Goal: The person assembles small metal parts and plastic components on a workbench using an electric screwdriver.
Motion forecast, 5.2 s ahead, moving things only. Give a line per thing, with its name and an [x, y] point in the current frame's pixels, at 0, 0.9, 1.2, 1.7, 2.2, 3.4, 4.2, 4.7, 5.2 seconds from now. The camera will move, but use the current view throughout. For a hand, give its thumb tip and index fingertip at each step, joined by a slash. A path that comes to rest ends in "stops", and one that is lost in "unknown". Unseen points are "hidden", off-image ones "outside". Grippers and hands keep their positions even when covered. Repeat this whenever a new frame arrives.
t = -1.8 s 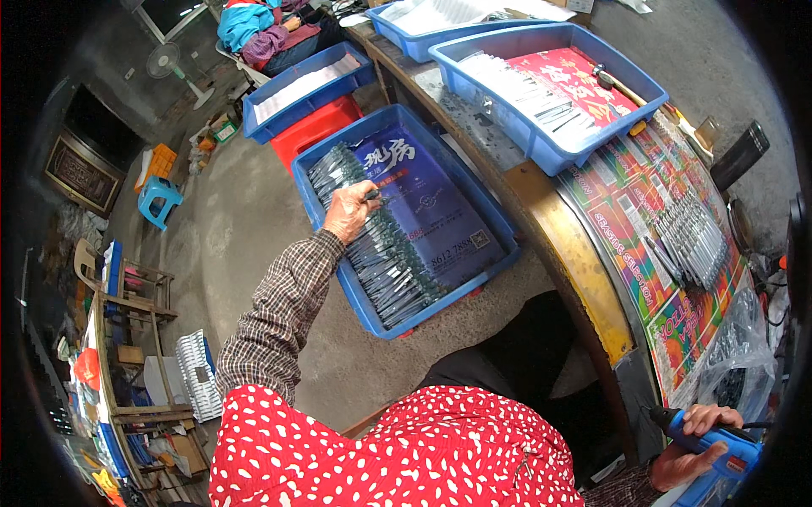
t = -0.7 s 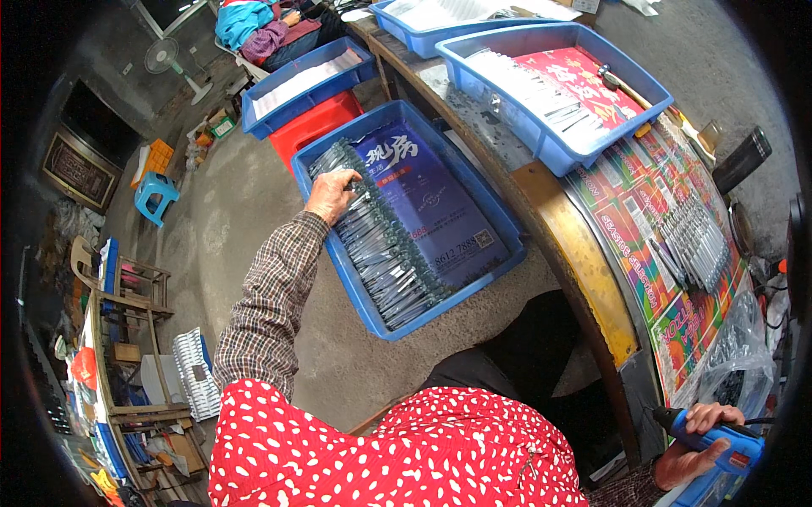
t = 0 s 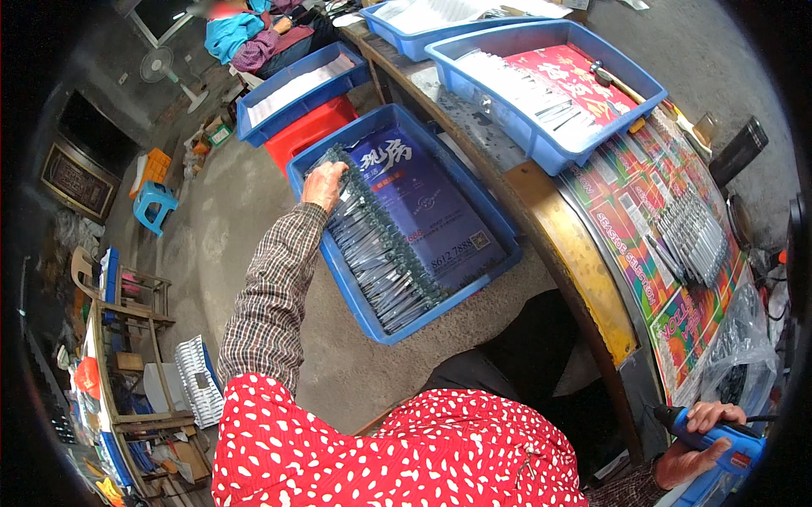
blue electric screwdriver: [716, 439] [718, 447] [717, 455] [720, 454] [731, 450] [736, 437] [734, 443] [735, 443] [738, 414]
metal strip with dark plastic head: [664, 260] [664, 260] [664, 260] [662, 264] [661, 286] [656, 369] stops
left hand: [339, 185]/[344, 168] [496, 209]/[514, 203] [629, 267]/[641, 262] [656, 275]/[661, 262] [657, 289]/[665, 281] [640, 381]/[658, 380] [642, 380]/[663, 375] stops
right hand: [721, 438]/[726, 410] [715, 452]/[719, 417] [712, 455]/[717, 424] [715, 459]/[717, 426] [734, 452]/[733, 422] unknown

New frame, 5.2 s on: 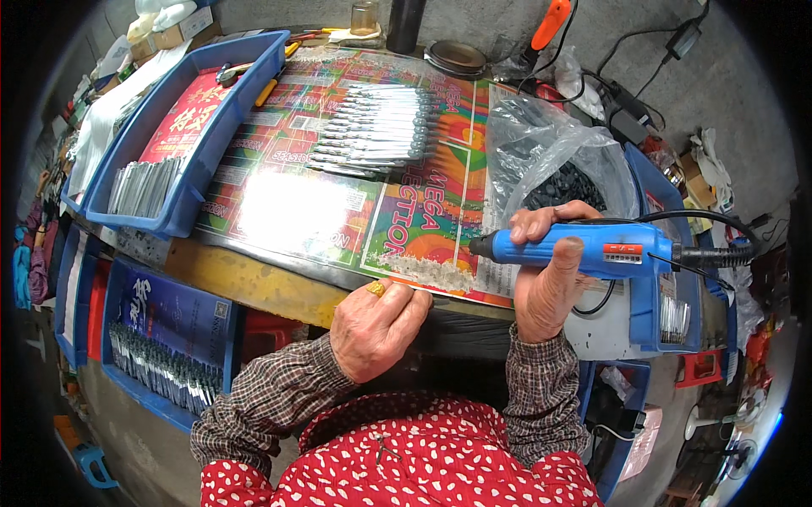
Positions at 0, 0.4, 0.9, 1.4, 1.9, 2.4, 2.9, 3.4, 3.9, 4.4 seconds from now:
blue electric screwdriver: [580, 248] [570, 244] [580, 255] [597, 298] [595, 307] [605, 298] [614, 289] [627, 293] stops
metal strip with dark plastic head: [414, 290] [415, 290] [414, 291] [416, 296] [417, 293] [420, 293] [452, 276] stops
left hand: [412, 312]/[423, 290] [411, 312]/[425, 288] [413, 311]/[426, 292] [415, 308]/[419, 301] [412, 309]/[426, 287] [417, 313]/[430, 296] [445, 298]/[464, 279] [443, 289]/[454, 273] [435, 290]/[459, 270] [428, 284]/[447, 268]
right hand: [566, 242]/[567, 207] [561, 243]/[554, 202] [592, 270]/[566, 214] [641, 347]/[595, 257] [634, 358]/[590, 267] unknown

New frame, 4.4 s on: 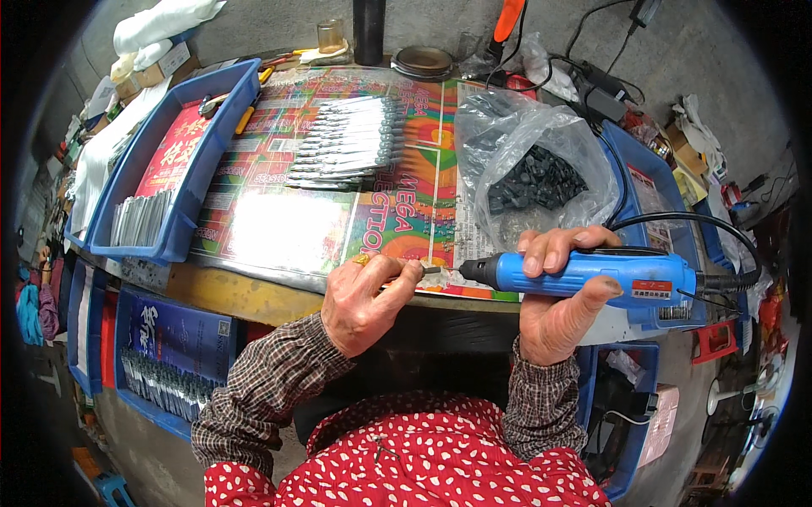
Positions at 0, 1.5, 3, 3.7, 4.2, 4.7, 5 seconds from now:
blue electric screwdriver: [593, 275] [558, 317] [459, 379] [405, 371] [411, 385] [400, 380] [384, 369]
metal strip with dark plastic head: [416, 270] [364, 336] [366, 350] stops
left hand: [404, 283]/[418, 266] [374, 342]/[380, 329] [390, 349]/[394, 355] stops
right hand: [618, 298]/[582, 236] [574, 361]/[544, 269] [497, 463]/[436, 347] [421, 461]/[370, 332] [435, 479]/[375, 344] [408, 471]/[368, 339] [387, 457]/[350, 329]

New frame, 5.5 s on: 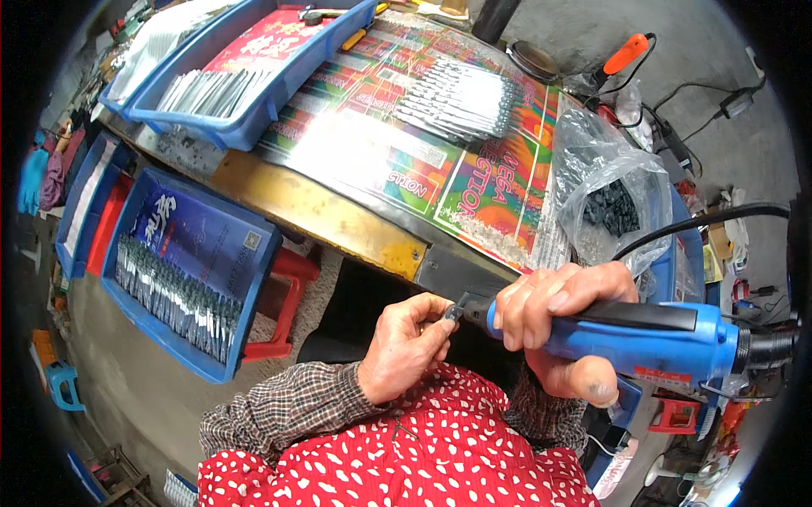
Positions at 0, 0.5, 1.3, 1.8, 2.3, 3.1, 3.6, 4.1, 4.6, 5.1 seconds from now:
blue electric screwdriver: [612, 333] [645, 319] [653, 302] [654, 299] [656, 298] [642, 264] [641, 262] [651, 271] stops
metal strip with dark plastic head: [448, 316] [358, 189] [326, 147] stops
metal strip with dark plastic head: hidden hidden [443, 135] [443, 135] [443, 135] [457, 188] [472, 226] [487, 244] [492, 246] [493, 246]
left hand: [452, 320]/[456, 318] [358, 194]/[358, 185] [468, 142]/[474, 130] [484, 142]/[490, 129] [486, 127]/[489, 120] [481, 198]/[488, 179] [486, 233]/[498, 217] [492, 257]/[503, 251] [496, 250]/[501, 241] [497, 250]/[516, 236]
right hand: [575, 427]/[572, 295] [615, 379]/[618, 276] [633, 330]/[622, 269] [646, 315]/[619, 270] [640, 317]/[630, 266] [644, 259]/[626, 231] [637, 255]/[628, 229] [669, 276]/[641, 239] [677, 286]/[644, 239] [683, 294]/[647, 244]

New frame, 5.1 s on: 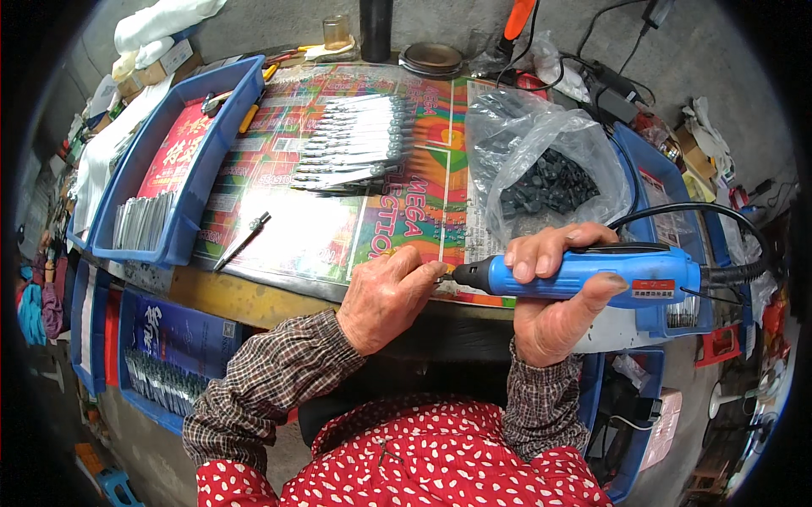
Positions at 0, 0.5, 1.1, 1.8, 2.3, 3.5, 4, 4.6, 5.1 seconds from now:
blue electric screwdriver: [591, 274] [597, 276] [598, 279] [601, 283] [602, 288] [569, 355] [523, 384] [504, 397] [492, 398]
metal strip with dark plastic head: [429, 276] [428, 276] [426, 276] [431, 275] [430, 278] [382, 336] [384, 357] [402, 353] [407, 347]
left hand: [427, 284]/[437, 265] [427, 284]/[436, 270] [426, 284]/[435, 272] [421, 283]/[427, 272] [422, 284]/[425, 275] [378, 347]/[384, 337] [380, 367]/[386, 355] [398, 360]/[403, 364] [403, 356]/[404, 364]
right hand: [631, 291]/[575, 234] [627, 297]/[582, 234] [629, 295]/[584, 237] [630, 296]/[588, 239] [633, 304]/[587, 245] [577, 404]/[554, 295] [509, 443]/[503, 329] [499, 468]/[473, 358] unknown

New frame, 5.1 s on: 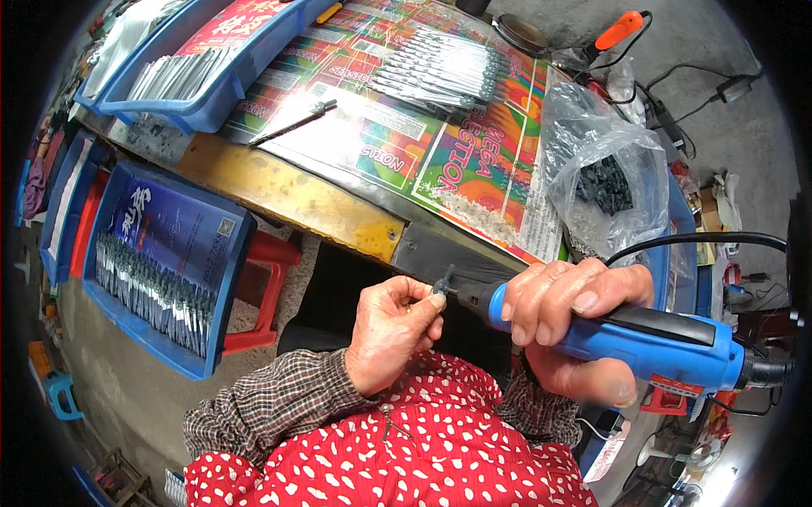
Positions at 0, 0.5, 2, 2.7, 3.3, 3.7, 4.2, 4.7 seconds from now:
blue electric screwdriver: [620, 329] [612, 328] [595, 318] [640, 330] [658, 305] [657, 293] [655, 290] [661, 286]
metal strip with dark plastic head: [438, 289] [439, 289] [440, 290] [428, 304] [312, 146] [307, 126] [298, 129] [298, 129]
left hand: [440, 296]/[437, 305] [441, 296]/[438, 305] [445, 296]/[442, 305] [433, 307]/[438, 302] [312, 153]/[320, 135] [315, 112]/[324, 105] [432, 113]/[439, 99] [429, 107]/[431, 100]

